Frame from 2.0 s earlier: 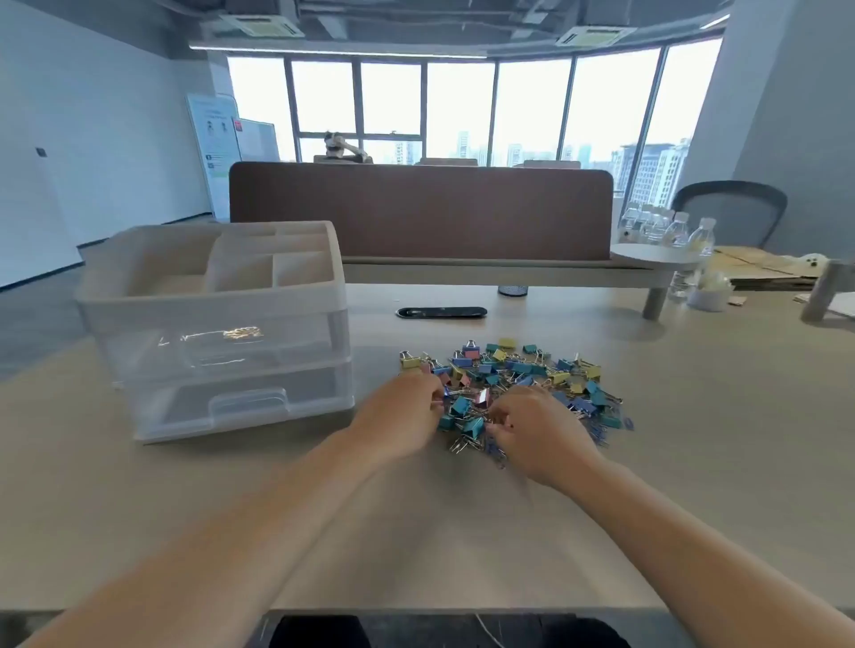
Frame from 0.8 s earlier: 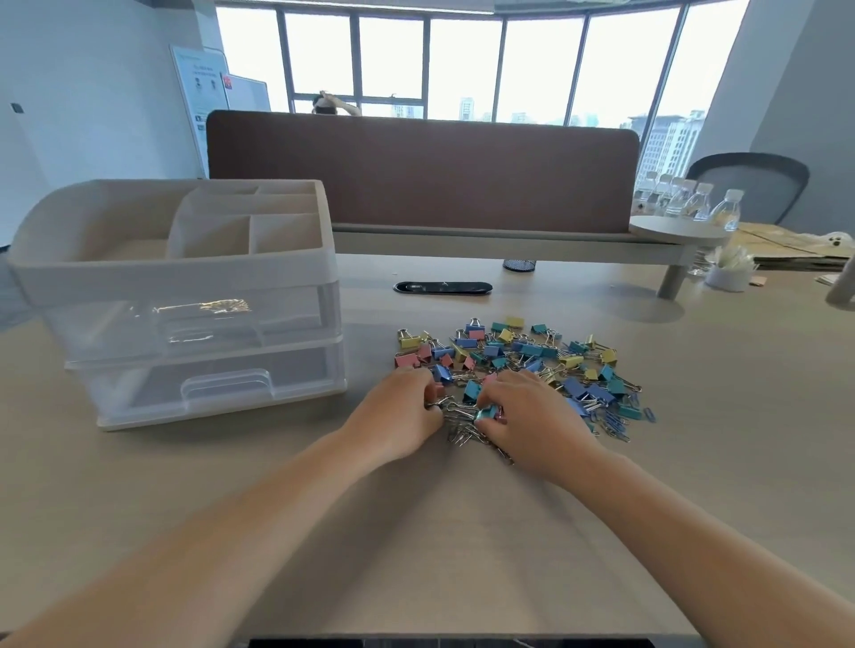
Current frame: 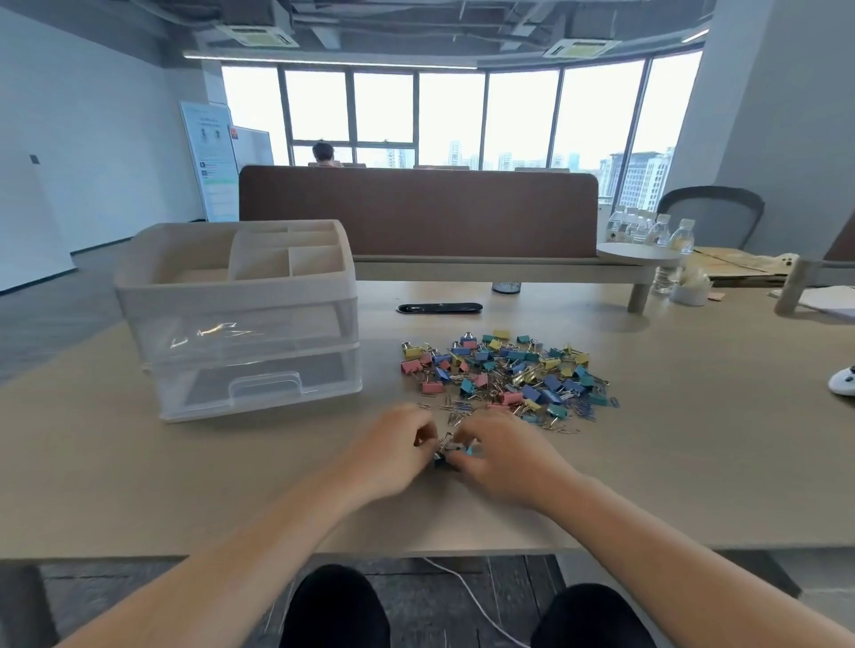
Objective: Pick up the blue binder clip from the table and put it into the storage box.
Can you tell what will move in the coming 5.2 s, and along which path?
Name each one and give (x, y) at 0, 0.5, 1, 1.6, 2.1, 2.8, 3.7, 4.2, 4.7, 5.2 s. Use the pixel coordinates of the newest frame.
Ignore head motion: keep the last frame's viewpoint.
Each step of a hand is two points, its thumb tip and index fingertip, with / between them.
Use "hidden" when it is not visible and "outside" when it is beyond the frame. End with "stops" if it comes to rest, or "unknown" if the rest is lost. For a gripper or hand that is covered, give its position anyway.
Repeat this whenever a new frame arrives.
large teal binder clip: (440, 457) (489, 483) stops
large teal binder clip: (469, 452) (517, 474) stops
large teal binder clip: (468, 386) (466, 385) (465, 384) (481, 432) (529, 472) (540, 478) stops
medium teal binder clip: hidden hidden hidden hidden hidden (529, 418) (531, 419) (547, 436) (555, 455) (563, 476)
left hand: (441, 436)/(435, 441) (442, 383)/(442, 384) (440, 389)/(441, 388) (456, 436)/(442, 436) (509, 463)/(500, 456) (521, 417)/(495, 416) (544, 426)/(529, 416) (561, 437)/(545, 429) (574, 458)/(561, 453) (554, 423)/(553, 431)
right hand: (445, 448)/(450, 439) (462, 390)/(470, 375) (452, 389)/(462, 374) (464, 440)/(474, 424) (519, 480)/(519, 451) (547, 411)/(542, 410) (555, 406)/(567, 410) (562, 394)/(572, 403) (591, 431)/(583, 437) (599, 430)/(595, 442)

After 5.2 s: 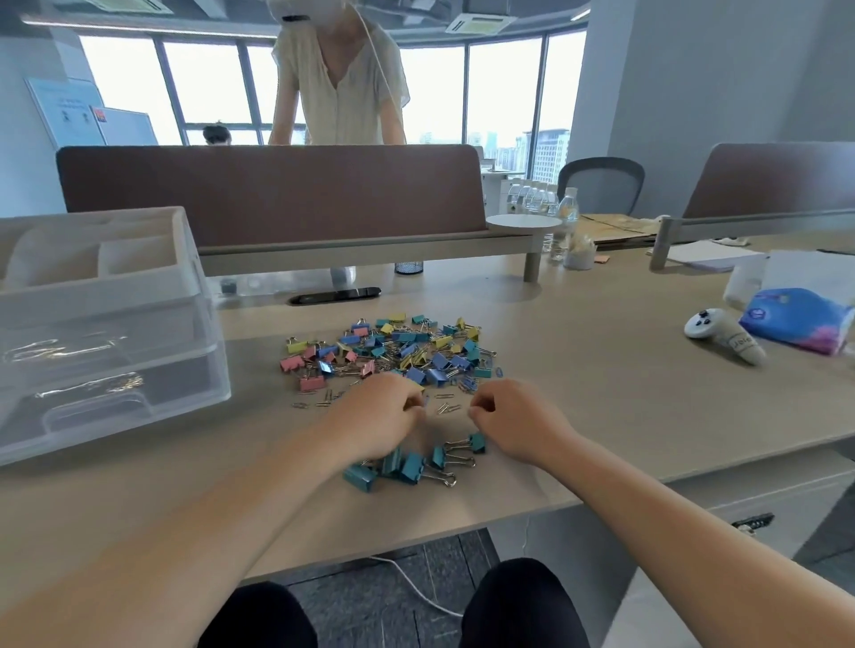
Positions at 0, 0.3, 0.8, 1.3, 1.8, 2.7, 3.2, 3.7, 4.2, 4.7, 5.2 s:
pink binder clip: (395, 382) (395, 382) (392, 381) (395, 378) (392, 377) (481, 368) (536, 390) (522, 393) (557, 359) (558, 371) hidden
yellow binder clip: (414, 387) (414, 387) (410, 387) (406, 387) (437, 375) (493, 355) (552, 375) hidden hidden hidden hidden
left hand: (426, 404)/(427, 412) (387, 389)/(386, 381) (382, 391)/(375, 390) (390, 384)/(387, 376) (386, 382)/(384, 375) (489, 366)/(480, 362) (517, 368)/(524, 366) (499, 368)/(505, 366) (516, 366)/(521, 348) (503, 368)/(515, 358) (485, 376)/(503, 382)
right hand: (473, 404)/(471, 416) (440, 383)/(433, 383) (418, 380)/(411, 383) (418, 377)/(410, 379) (408, 383)/(414, 387) (499, 358)/(501, 358) (555, 365)/(548, 364) (504, 387)/(522, 373) (557, 367)/(553, 361) (557, 371)/(565, 378) (525, 359)/(521, 360)

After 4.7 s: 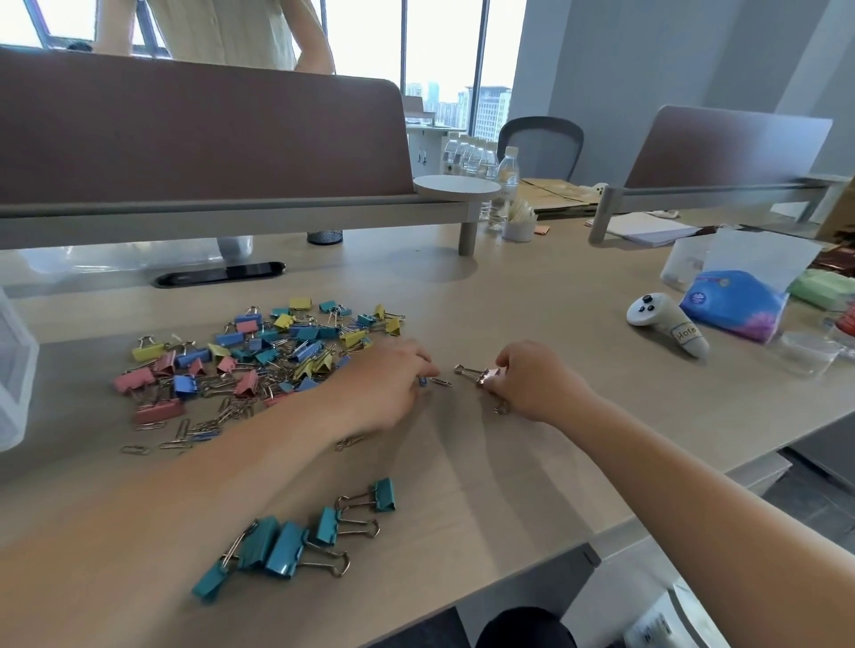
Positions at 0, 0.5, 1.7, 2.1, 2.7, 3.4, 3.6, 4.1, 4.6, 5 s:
blue binder clip: hidden hidden hidden (371, 370) (380, 358) (416, 343) (443, 339) (538, 350) (543, 362) (536, 364)
blue binder clip: hidden hidden hidden (341, 366) (349, 362) hidden hidden hidden (511, 385) (514, 389)
left hand: (425, 378)/(441, 362) (400, 392)/(425, 396) (315, 379)/(305, 372) (325, 348)/(331, 334) (356, 362)/(341, 352) (370, 364)/(346, 354) (381, 336)/(364, 332) (472, 377)/(458, 374) (508, 393)/(513, 371) (505, 404)/(499, 364)
right hand: (491, 377)/(501, 383) (452, 366)/(449, 365) (327, 356)/(336, 350) (378, 351)/(360, 329) (369, 374)/(372, 349) (400, 347)/(409, 337) (424, 337)/(433, 333) (521, 351)/(531, 354) (535, 364)/(541, 366) (531, 359)/(529, 359)

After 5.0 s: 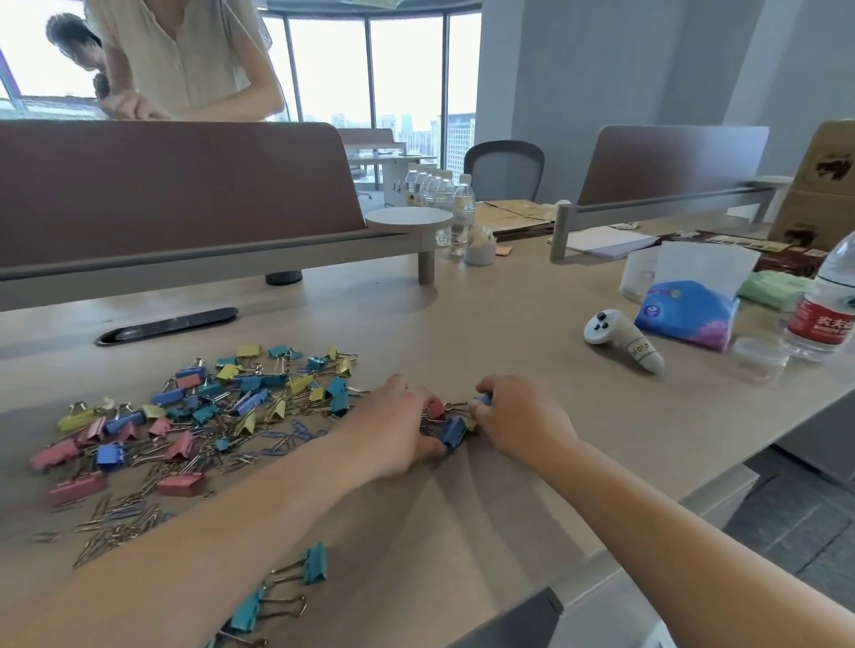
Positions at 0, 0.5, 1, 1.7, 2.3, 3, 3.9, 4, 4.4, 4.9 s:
blue binder clip: (454, 432) (478, 440) stops
dark teal binder clip: hidden hidden (338, 401) (346, 388) (449, 366) (480, 392) (472, 404) stops
teal binder clip: hidden hidden (332, 387) (326, 369) (365, 365) (428, 421) stops
teal binder clip: (348, 428) (348, 428) (348, 428) (348, 428) (348, 428) hidden hidden hidden hidden (312, 461)
left hand: (452, 445)/(446, 402) (430, 419)/(434, 389) (317, 386)/(336, 371) (324, 371)/(326, 364) (371, 371)/(370, 363) (431, 404)/(438, 386) (296, 414)/(313, 406) (297, 414)/(312, 406) (260, 469)/(275, 449) (209, 505)/(233, 488)
right hand: (479, 393)/(480, 392) (483, 383)/(482, 392) (362, 387)/(359, 371) (336, 396)/(347, 380) (431, 369)/(444, 375) (464, 382)/(474, 381) (331, 426)/(331, 416) (337, 420)/(330, 415) (306, 449)/(313, 435) (280, 477)/(292, 465)

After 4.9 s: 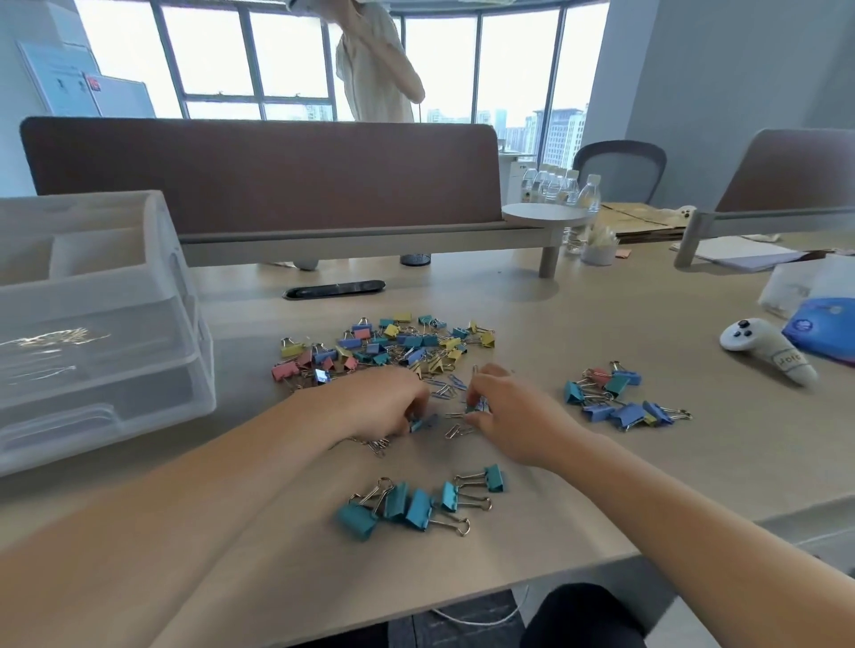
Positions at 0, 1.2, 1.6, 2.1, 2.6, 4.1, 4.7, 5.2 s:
teal binder clip: (481, 405) (525, 477) stops
small light blue binder clip: (417, 424) hidden (495, 471) stops
left hand: (405, 423)/(419, 415) (465, 430)/(472, 426) (442, 427)/(439, 405) (431, 411)/(437, 413) (424, 398)/(443, 406) (457, 389)/(469, 391) (467, 382)/(478, 378) (458, 377)/(471, 377)
right hand: (460, 411)/(466, 405) (513, 423)/(500, 429) (472, 412)/(465, 402) (472, 412)/(452, 408) (483, 407)/(456, 404) (478, 396)/(491, 393) (487, 378)/(496, 388) (502, 384)/(497, 385)

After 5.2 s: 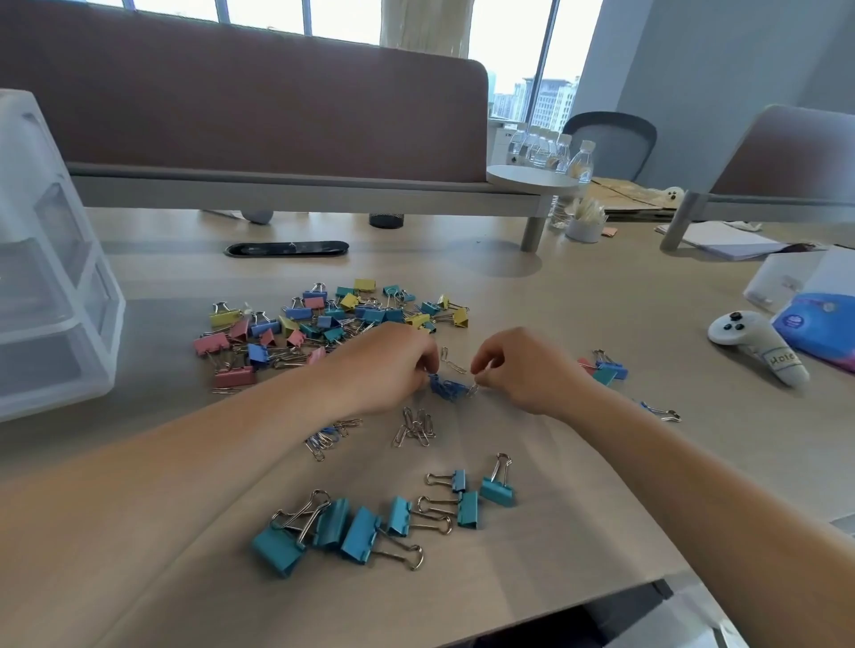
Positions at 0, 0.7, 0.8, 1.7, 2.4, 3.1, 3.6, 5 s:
bunch of blue paper clips: (448, 387) (448, 387) (448, 387) (448, 387) (448, 387) (445, 386) (447, 388) (398, 396)
left hand: (423, 363)/(438, 363) (403, 418)/(414, 405) (413, 419)/(420, 406) (409, 368)/(402, 365) (415, 365)/(412, 371) (421, 375)/(427, 380) (428, 382)/(425, 385) (384, 387)/(396, 381)
right hand: (474, 373)/(468, 373) (441, 414)/(446, 420) (446, 408)/(453, 417) (463, 362)/(461, 370) (447, 358)/(438, 350) (460, 370)/(461, 367) (467, 373)/(469, 371) (435, 392)/(425, 399)

